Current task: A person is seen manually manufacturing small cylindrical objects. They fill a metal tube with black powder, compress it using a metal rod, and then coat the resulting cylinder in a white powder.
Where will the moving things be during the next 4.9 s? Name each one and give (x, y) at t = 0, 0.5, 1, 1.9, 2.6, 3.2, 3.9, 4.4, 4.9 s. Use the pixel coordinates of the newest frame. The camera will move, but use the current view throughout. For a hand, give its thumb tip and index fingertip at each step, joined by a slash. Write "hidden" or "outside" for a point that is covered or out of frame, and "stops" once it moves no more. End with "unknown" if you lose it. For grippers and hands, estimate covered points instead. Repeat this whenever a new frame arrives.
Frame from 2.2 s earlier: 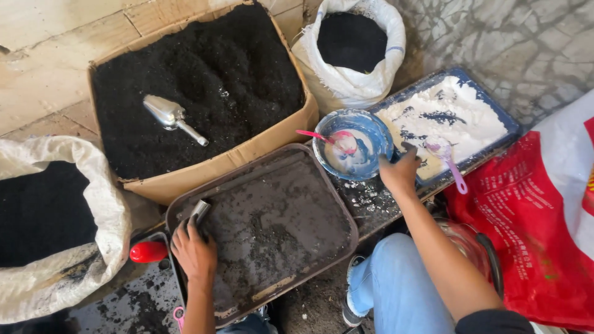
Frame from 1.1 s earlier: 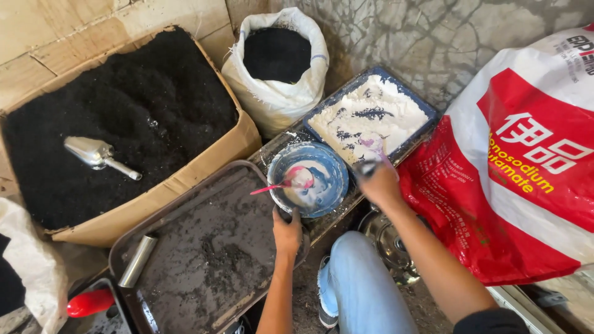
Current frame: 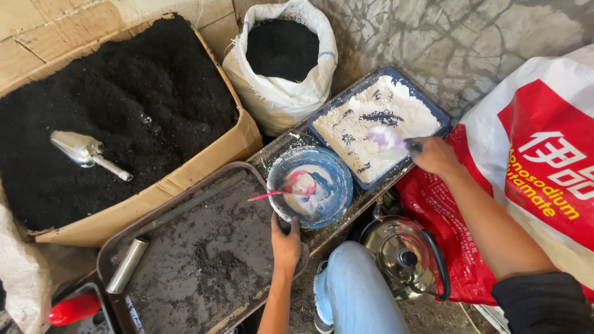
purple plastic scoop: (386, 140) (387, 157) (365, 163) (377, 140) (396, 107) (348, 130) (379, 127) (343, 145) (332, 135)
right hand: (409, 157)/(408, 149) (404, 163)/(402, 159) (376, 173)/(376, 169) (394, 150)/(395, 146) (400, 127)/(403, 119) (377, 143)/(360, 134) (390, 151)/(388, 136) (355, 153)/(351, 149) (354, 144)/(349, 142)

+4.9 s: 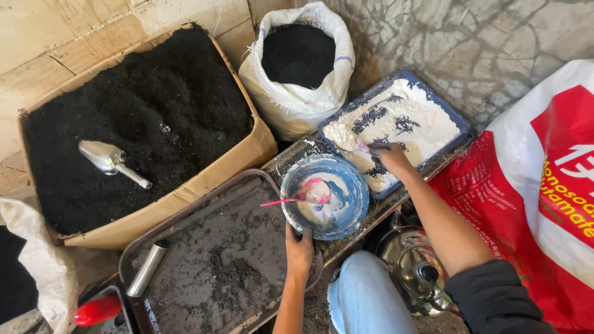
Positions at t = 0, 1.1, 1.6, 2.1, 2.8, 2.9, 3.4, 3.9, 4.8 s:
purple plastic scoop: (349, 141) (341, 182) (389, 145) (433, 110) (438, 126) (432, 130) (420, 149) (373, 158) (401, 121)
right hand: (372, 152)/(366, 148) (376, 197)/(370, 193) (402, 164)/(404, 155) (448, 136)/(446, 126) (445, 155)/(441, 161) (438, 158)/(437, 158) (442, 161)/(441, 165) (389, 168)/(384, 161) (411, 149)/(407, 135)

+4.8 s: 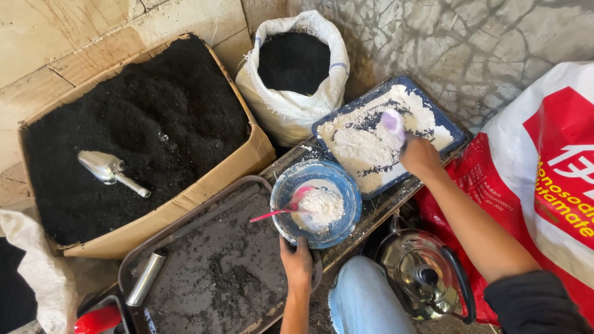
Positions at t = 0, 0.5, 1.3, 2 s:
blue plastic bowl: (316, 203) (316, 203) (323, 191) (313, 199)
purple plastic scoop: (394, 125) (349, 151) (364, 158) (406, 143)
left hand: (300, 238)/(288, 222) (303, 240)/(290, 220) (308, 226)/(299, 209) (297, 234)/(289, 218)
right hand: (405, 153)/(401, 139) (371, 160)/(362, 161) (393, 165)/(383, 158) (422, 159)/(418, 144)

